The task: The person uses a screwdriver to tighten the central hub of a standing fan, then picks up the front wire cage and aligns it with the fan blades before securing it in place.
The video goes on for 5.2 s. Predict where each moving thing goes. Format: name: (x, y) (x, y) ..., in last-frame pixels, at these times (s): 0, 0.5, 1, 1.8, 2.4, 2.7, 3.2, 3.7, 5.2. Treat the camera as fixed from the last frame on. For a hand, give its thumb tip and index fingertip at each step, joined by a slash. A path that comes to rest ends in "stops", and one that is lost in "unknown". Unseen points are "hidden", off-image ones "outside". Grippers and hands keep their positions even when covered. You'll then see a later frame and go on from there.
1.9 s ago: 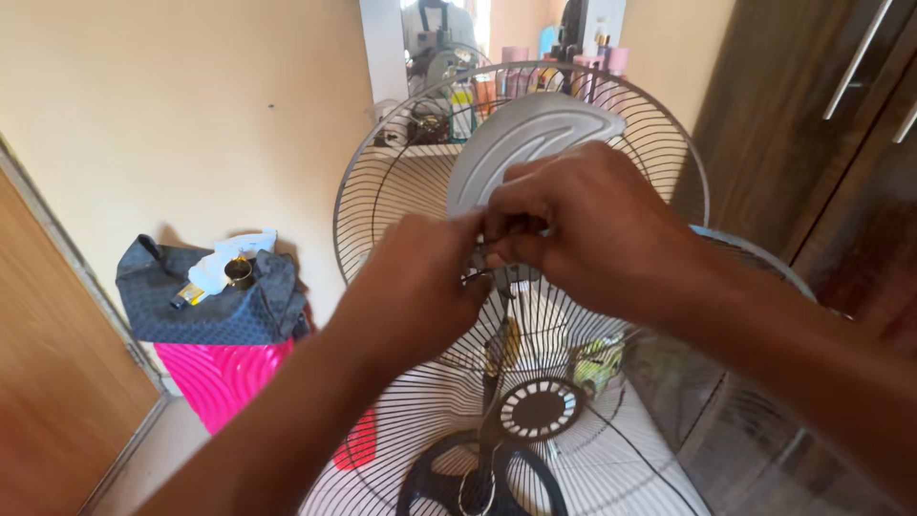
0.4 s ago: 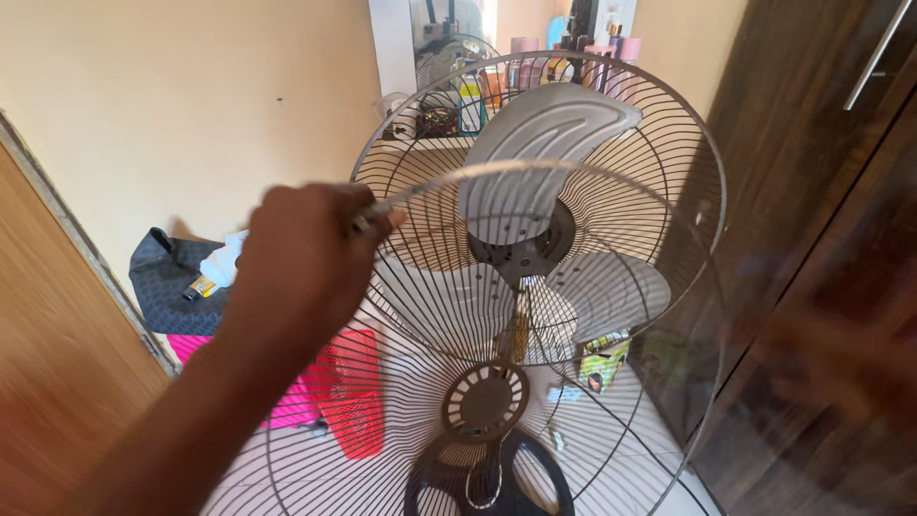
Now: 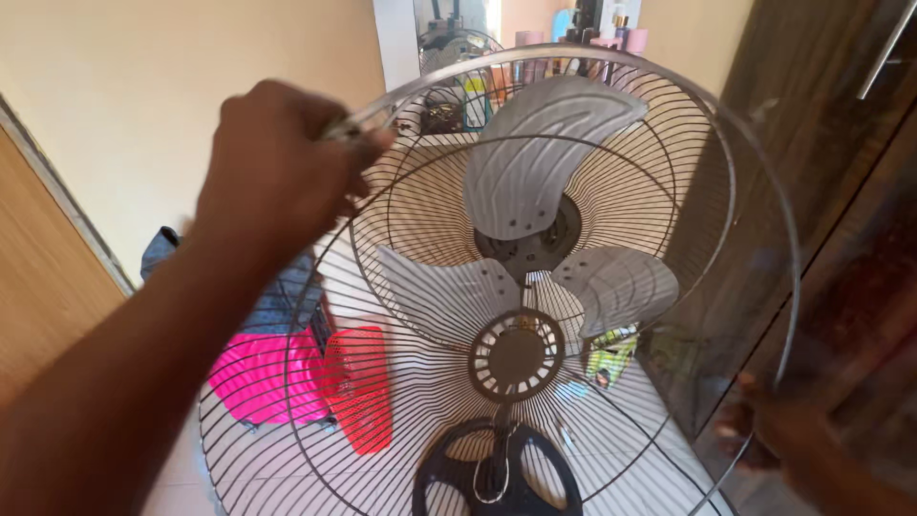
round wire front fan cage: (516, 354) (554, 374) (578, 427) (542, 379) (556, 399) (547, 394) (525, 453) (534, 451) (525, 455)
left hand: (389, 126)/(373, 148) (349, 256)/(356, 197) (406, 244)/(392, 245) (375, 125)/(386, 139) (434, 221)/(413, 179) (605, 197)/(608, 24) (551, 251)/(544, 244) (534, 260)/(527, 249) (489, 282)/(481, 283)
right hand: (744, 382)/(730, 401) (729, 198)/(763, 216) (744, 199)/(790, 210) (769, 183)/(798, 210) (790, 241)/(813, 270) (758, 231)/(783, 229) (702, 278)/(708, 274) (668, 230)/(660, 231) (730, 204)/(728, 242)

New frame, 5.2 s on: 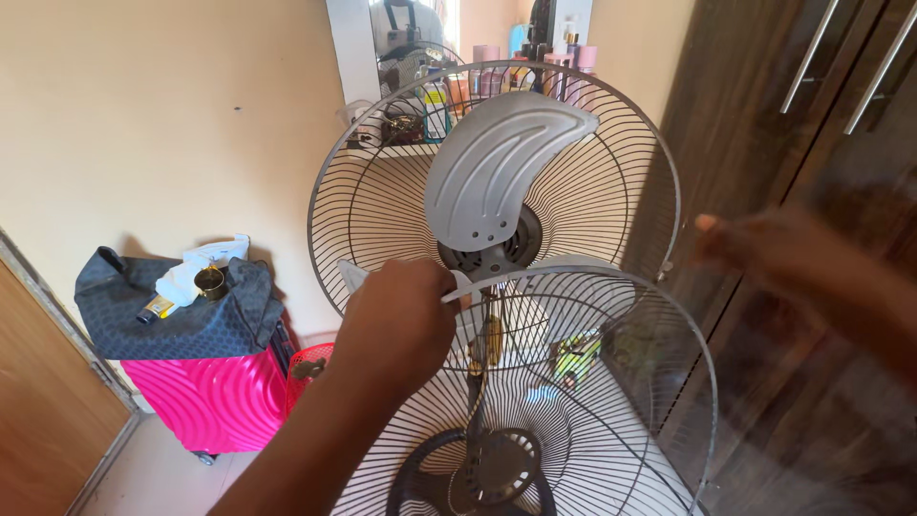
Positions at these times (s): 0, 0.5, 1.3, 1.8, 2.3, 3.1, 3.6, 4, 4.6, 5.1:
round wire front fan cage: (496, 466) (486, 450) (494, 403) (667, 488) (570, 497) (456, 406) (447, 401) (485, 408) (547, 373) (583, 375)
left hand: (458, 294)/(450, 295) (396, 267)/(379, 279) (265, 337)/(266, 324) (575, 350)/(581, 337) (538, 323)/(528, 323) (366, 180)/(360, 204) (311, 178)/(309, 207) (294, 204)/(304, 224) (355, 295)/(316, 162) (319, 266)/(318, 255)
right hand: (683, 215)/(683, 250) (753, 347)/(739, 369) (764, 298)/(761, 279) (636, 319)/(625, 313) (579, 297)/(583, 273) (731, 307)/(731, 308) (708, 264)/(716, 259) (699, 196)/(716, 163) (617, 122)/(630, 88) (695, 95)/(714, 70)

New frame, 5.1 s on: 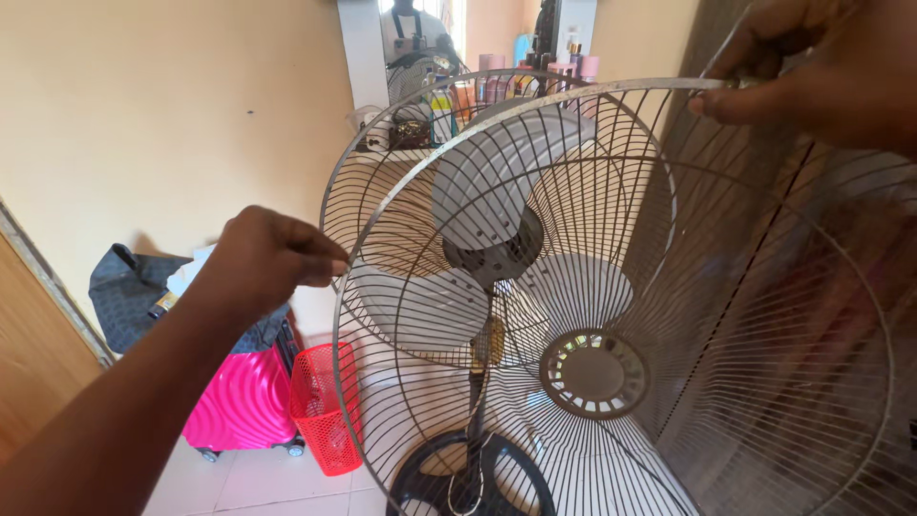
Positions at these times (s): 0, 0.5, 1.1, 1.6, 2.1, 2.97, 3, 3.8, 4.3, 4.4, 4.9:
round wire front fan cage: (593, 374) (587, 364) (513, 372) (474, 326) (472, 396) (543, 496) (542, 496) (496, 451) (507, 463) (508, 463) (522, 429)
left hand: (333, 268)/(332, 258) (405, 215)/(380, 147) (503, 116)/(450, 125) (437, 62)/(390, 70) (266, 234)/(262, 244) (545, 308)/(521, 303) (542, 307)/(515, 301) (405, 264)/(384, 284) (391, 281)/(375, 312) (382, 283)/(369, 311) (322, 320)/(306, 295)
right hand: (698, 106)/(716, 84) (685, 127)/(695, 100) (746, 141)/(748, 125) (794, 286)/(754, 301) (759, 235)/(720, 250) (554, 300)/(546, 268) (555, 305)/(544, 266) (724, 338)/(749, 314) (664, 321)/(673, 307) (672, 312)/(673, 294) (701, 254)/(699, 250)

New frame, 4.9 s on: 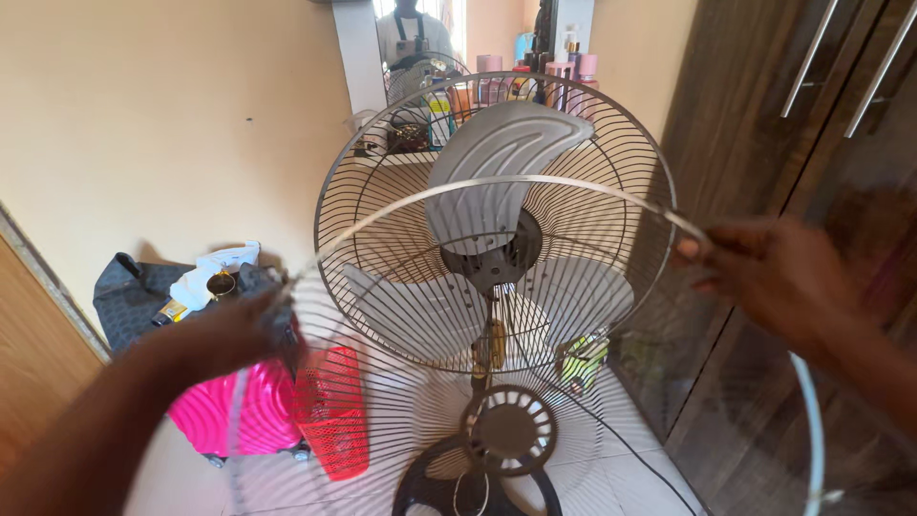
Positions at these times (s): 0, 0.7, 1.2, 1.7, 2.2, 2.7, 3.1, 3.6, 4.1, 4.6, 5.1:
round wire front fan cage: (509, 430) (549, 405) (529, 407) (529, 414) (493, 418) (486, 397) (549, 451) (534, 429) (505, 406) (564, 424) (539, 421)
left hand: (310, 323)/(296, 298) (556, 161)/(551, 149) (495, 152)/(487, 155) (578, 193)/(584, 166) (447, 193)/(460, 172) (326, 209)/(327, 173) (512, 237)/(478, 152) (471, 211)/(470, 207) (347, 218)/(361, 202) (517, 225)/(504, 151) (600, 235)/(585, 220)
right hand: (689, 252)/(689, 248) (586, 183)/(615, 179) (582, 193)/(606, 186) (600, 198)/(604, 190) (732, 189)/(733, 171) (688, 221)/(683, 226) (617, 203)/(629, 202) (640, 218)/(629, 128) (776, 271)/(764, 264) (600, 227)/(622, 221) (604, 240)/(628, 241)

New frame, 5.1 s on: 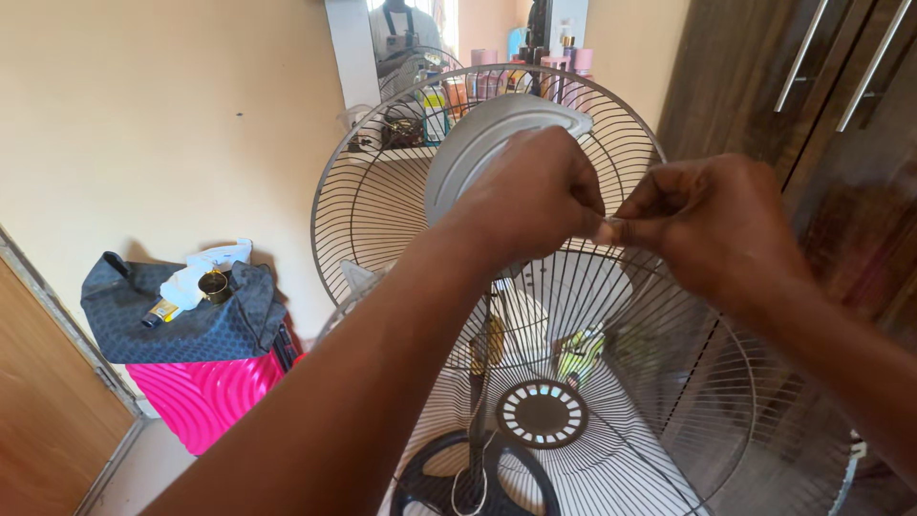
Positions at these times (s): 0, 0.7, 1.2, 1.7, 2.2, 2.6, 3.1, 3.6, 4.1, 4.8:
round wire front fan cage: (540, 414) (509, 424) (526, 363) (501, 363) (438, 361) (431, 353) (482, 341) (506, 364) (493, 349) (430, 347)
left hand: (601, 228)/(586, 214) (569, 76)/(544, 90) (511, 167)/(475, 146) (412, 141)/(396, 162) (263, 153)/(257, 183) (209, 176)/(213, 202) (232, 309)/(192, 309) (517, 150)/(501, 89) (487, 105)/(468, 87) (293, 101)/(271, 88)
right hand: (605, 233)/(628, 235) (598, 158)/(626, 156) (600, 143)/(642, 134) (653, 227)/(688, 136) (678, 231)/(678, 223) (649, 232)/(652, 227) (658, 110)/(667, 99) (614, 136)/(627, 116) (697, 193)/(719, 129) (682, 206)/(674, 206)

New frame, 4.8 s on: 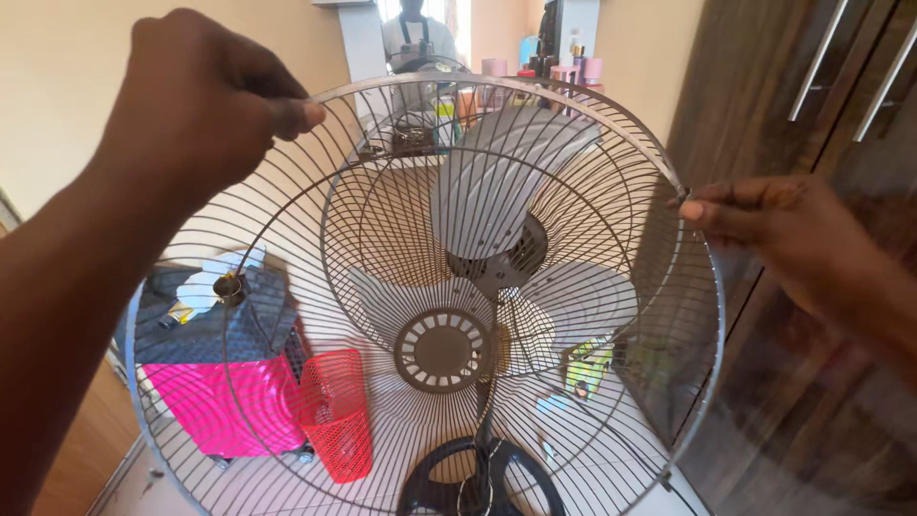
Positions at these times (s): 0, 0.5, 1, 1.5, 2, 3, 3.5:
round wire front fan cage: (441, 350) (493, 359) (534, 408) (562, 462) (503, 443) (529, 439) (547, 447)
left hand: (313, 111)/(292, 98) (294, 123)/(280, 115) (526, 247)/(538, 213) (536, 244)/(555, 232) (542, 249)/(552, 247) (528, 222)/(549, 217) (539, 238)/(545, 231)
right hand: (695, 212)/(687, 212) (755, 106)/(749, 121) (591, 221)/(593, 223) (643, 196)/(631, 192) (619, 265)/(615, 252) (603, 181)/(611, 201) (565, 215)/(556, 188)

